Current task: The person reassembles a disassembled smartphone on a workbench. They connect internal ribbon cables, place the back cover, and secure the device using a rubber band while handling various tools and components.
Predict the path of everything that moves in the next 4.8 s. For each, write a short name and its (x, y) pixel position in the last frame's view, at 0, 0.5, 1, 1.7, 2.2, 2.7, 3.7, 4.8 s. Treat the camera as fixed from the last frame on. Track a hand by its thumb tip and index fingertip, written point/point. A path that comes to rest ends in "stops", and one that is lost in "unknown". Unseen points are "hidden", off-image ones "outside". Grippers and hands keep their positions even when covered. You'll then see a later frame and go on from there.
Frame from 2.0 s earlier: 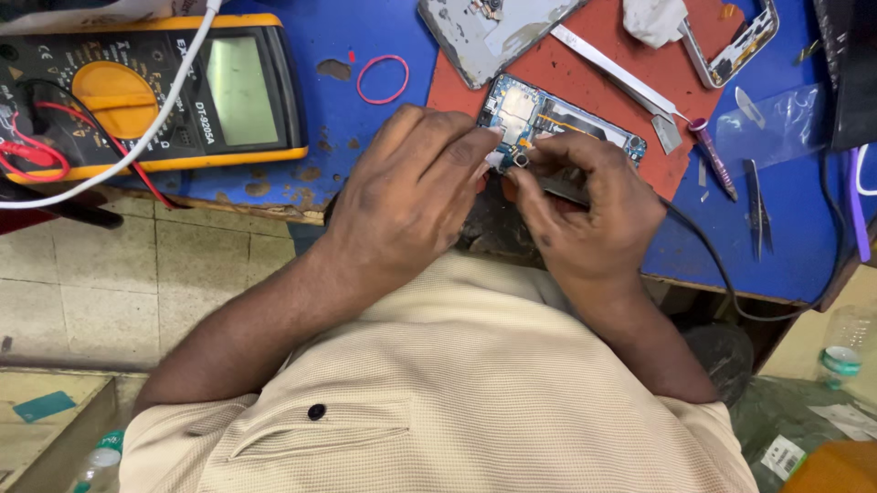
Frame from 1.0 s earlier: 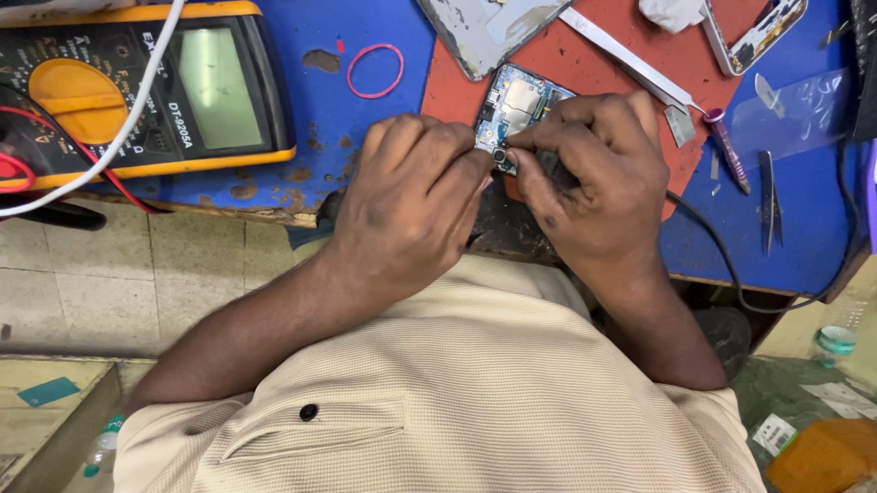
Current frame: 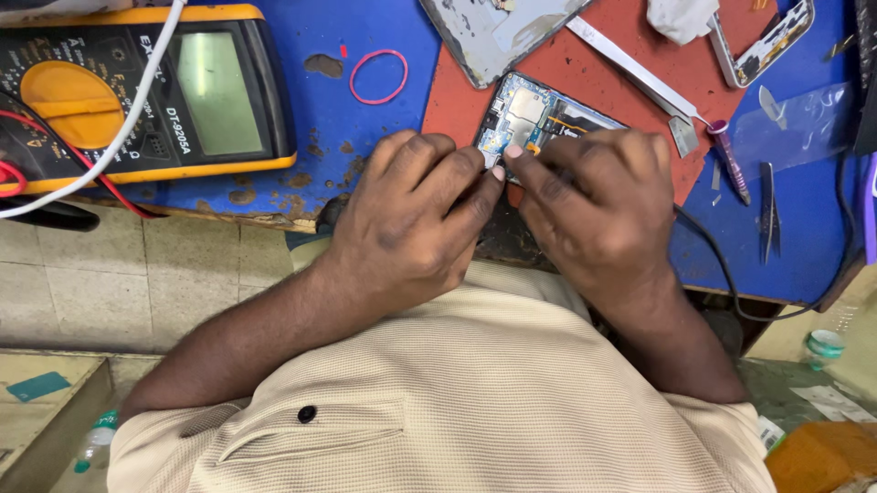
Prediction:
blue phone motherboard: (518, 120) (512, 121) (509, 121) (507, 123) (516, 136) (513, 134) (523, 146) (517, 146)
left hand: (473, 214)/(493, 171) (474, 214)/(489, 175) (458, 196)/(475, 171) (480, 192)/(505, 155) (433, 157)/(438, 138) (436, 155)/(434, 138) (495, 190)/(499, 159) (497, 201)/(498, 182)
right hand: (521, 181)/(508, 147) (570, 92)/(554, 75) (524, 12)/(540, 11) (504, 188)/(511, 172) (543, 146)/(519, 74) (535, 138)/(510, 90) (550, 138)/(559, 127) (545, 138)/(556, 126)

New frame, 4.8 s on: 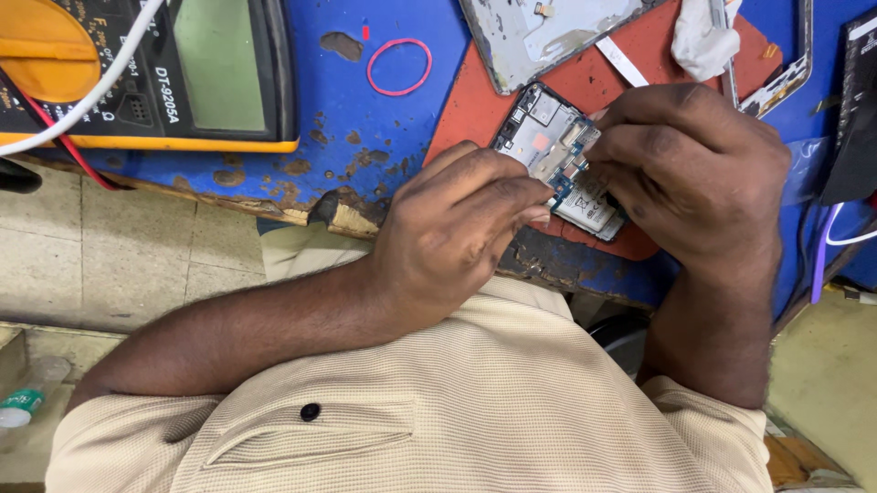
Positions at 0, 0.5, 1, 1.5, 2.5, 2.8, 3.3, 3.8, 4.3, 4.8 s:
blue phone motherboard: (567, 159) (569, 158) (571, 154) (577, 151) (563, 152) (563, 145) (555, 144) (555, 143) (552, 149) (549, 161)
left hand: (532, 212)/(542, 194) (541, 219)/(546, 200) (553, 219)/(550, 195) (568, 229)/(552, 193) (565, 199)/(536, 181) (552, 182)/(538, 174) (542, 174)/(522, 177) (551, 176)/(526, 169) (544, 184)/(526, 172) (540, 218)/(521, 185)
right hand: (586, 152)/(608, 143) (592, 151)/(608, 142) (591, 152)/(607, 140) (592, 144)/(614, 133) (583, 138)/(604, 127) (583, 137)/(605, 122) (581, 126)/(598, 116) (580, 129)/(600, 115) (569, 142)/(592, 112) (563, 194)/(549, 162)

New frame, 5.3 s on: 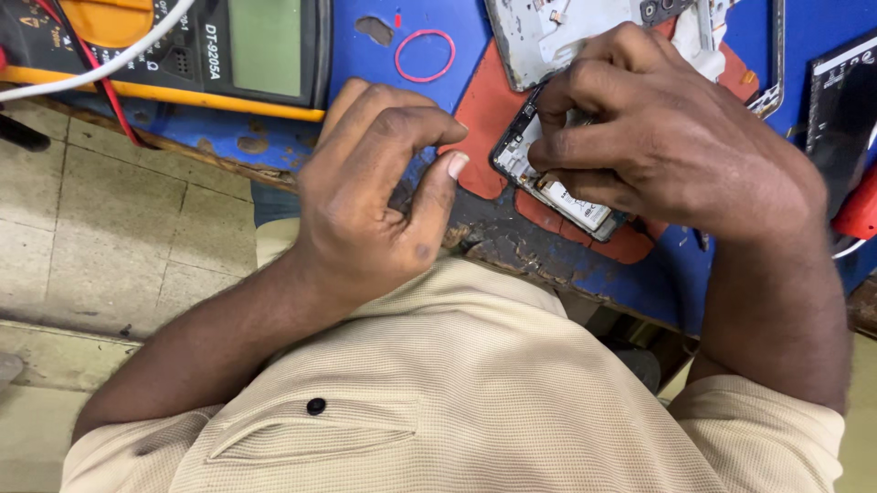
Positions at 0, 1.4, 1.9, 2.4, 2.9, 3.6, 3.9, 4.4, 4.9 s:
opened smartphone body with battery: (562, 178) (588, 165) (590, 170) (603, 172) (604, 173) (584, 172) (580, 174) (576, 173) (573, 168)
blue phone motherboard: (545, 148) (560, 134) (551, 162) (557, 159) (558, 157) (554, 156) (550, 162) (546, 139) (545, 133)
long silver tweezers: (600, 61) (600, 61) (600, 61) (661, 115) (772, 161) (576, 199) (565, 201) (561, 202) (577, 195)
left hand: (452, 148)/(445, 132) (520, 183)/(567, 138) (509, 165)/(600, 103) (511, 172)/(606, 102) (514, 187)/(602, 106) (508, 181)/(600, 100) (501, 181)/(594, 97) (491, 187)/(525, 155) (495, 189)/(512, 171)
right hand: (563, 199)/(540, 158) (640, 130)/(639, 120) (644, 141)/(638, 128) (702, 169)/(718, 130) (739, 147)/(747, 145) (606, 190)/(597, 128) (592, 168)/(587, 124) (584, 183)/(583, 120) (608, 166)/(594, 117)

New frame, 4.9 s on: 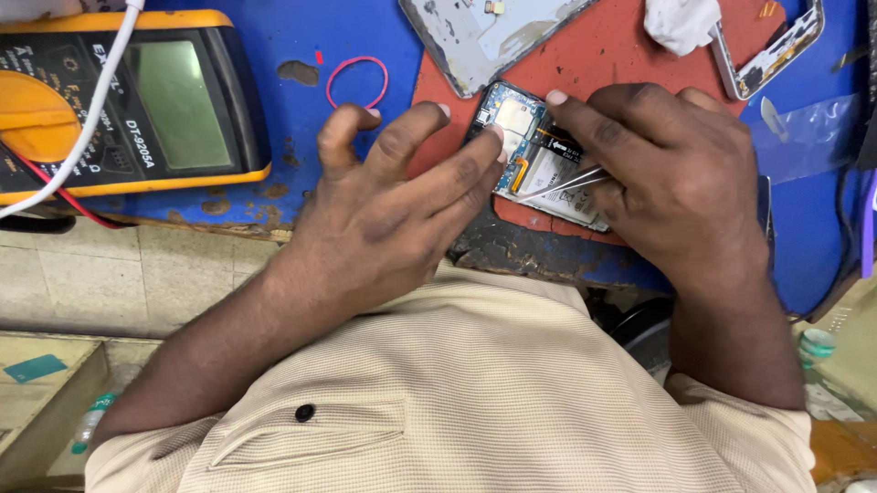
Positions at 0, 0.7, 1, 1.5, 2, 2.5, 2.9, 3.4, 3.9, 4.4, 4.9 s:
opened smartphone body with battery: (551, 162) (558, 148) (559, 149) (556, 149) (554, 155) (559, 167) (562, 165) (544, 168) (533, 168) (541, 154) (560, 168)
blue phone motherboard: (511, 129) (517, 128) (521, 126) (519, 123) (518, 130) (519, 133) (522, 133) (505, 143) (500, 143) (512, 138) (519, 137)
long silver tweezers: (573, 183) (543, 242) (536, 247) (568, 244) (573, 244) (524, 11) (526, 5) (563, 185) (560, 211) (518, 232) (580, 91)
left hand: (460, 197)/(480, 173) (467, 201)/(489, 169) (466, 203)/(490, 168) (468, 197)/(492, 168) (448, 191)/(503, 143) (459, 202)/(506, 165) (467, 210)/(491, 178) (441, 198)/(459, 174) (429, 185)/(450, 154) (444, 201)/(464, 160) (459, 200)/(472, 163)
right hand: (595, 153)/(564, 104) (552, 196)/(519, 165) (553, 201)/(527, 169) (561, 195)/(545, 164) (576, 169)/(544, 150) (556, 34)/(546, 2) (557, 38)/(562, 11) (533, 131)/(552, 115) (557, 139)/(529, 121) (523, 189)/(487, 144) (574, 74)/(552, 39)

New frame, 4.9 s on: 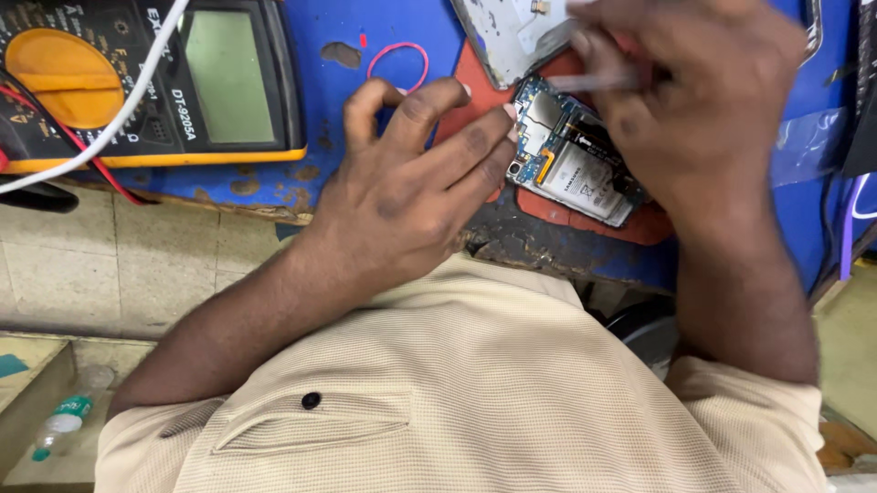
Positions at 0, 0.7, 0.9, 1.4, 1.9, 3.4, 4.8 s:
opened smartphone body with battery: (578, 156) (575, 156) (577, 145) (584, 147) (584, 147) (599, 142) (592, 147)
blue phone motherboard: (540, 126) (539, 126) (545, 122) (541, 120) (544, 120) (555, 113) (541, 115)
long silver tweezers: (603, 82) (667, 170) (594, 221) (535, 239) (540, 245) (540, 241) (723, 95)
silver phone mid-frame: (809, 30) (809, 30) (809, 30) (809, 30) (809, 30) (809, 30) outside
left hand: (479, 186)/(493, 150) (472, 187)/(506, 148) (481, 193)/(514, 157) (481, 185)/(522, 147) (482, 191)/(521, 151) (486, 195)/(510, 176) (442, 156)/(503, 124)
right hand: (596, 67)/(581, 30) (613, 115)/(622, 108) (579, 179)/(570, 162) (535, 182)/(581, 184) (536, 183)/(579, 193) (556, 206)/(547, 159) (730, 128)/(845, 38)

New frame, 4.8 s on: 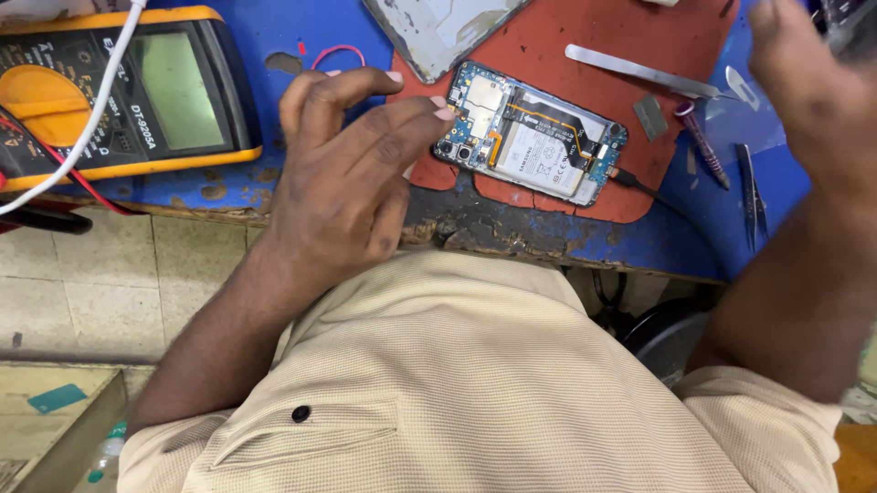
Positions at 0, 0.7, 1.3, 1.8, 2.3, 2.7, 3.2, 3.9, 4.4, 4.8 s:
opened smartphone body with battery: (529, 137) (528, 131) (516, 125) (522, 129) (504, 127) (517, 144) (519, 145) (528, 141) (523, 144) (523, 146)
blue phone motherboard: (474, 112) (471, 96) (458, 93) (448, 101) (448, 101) (448, 101) hidden hidden hidden hidden
silver phone mid-frame: (843, 21) (724, 65) (821, 111) (797, 119) (794, 114) (525, 142) (512, 139) (524, 133) (521, 136) (516, 138)
left hand: (391, 162)/(435, 124) (450, 171)/(472, 132) (435, 163)/(459, 131) (487, 187)/(510, 152) (545, 204)/(574, 146) (376, 135)/(406, 99) (425, 157)/(440, 126) (441, 177)/(477, 135) (442, 180)/(471, 146) (446, 178)/(471, 130)
right hand: (670, 102)/outside (701, 167)/(783, 70) (860, 190)/(824, 75) (846, 190)/(812, 72) (776, 207)/(804, 73) (529, 199)/(566, 120) (514, 202)/(539, 112) (510, 206)/(548, 110) (508, 206)/(523, 131) (499, 198)/(501, 158)

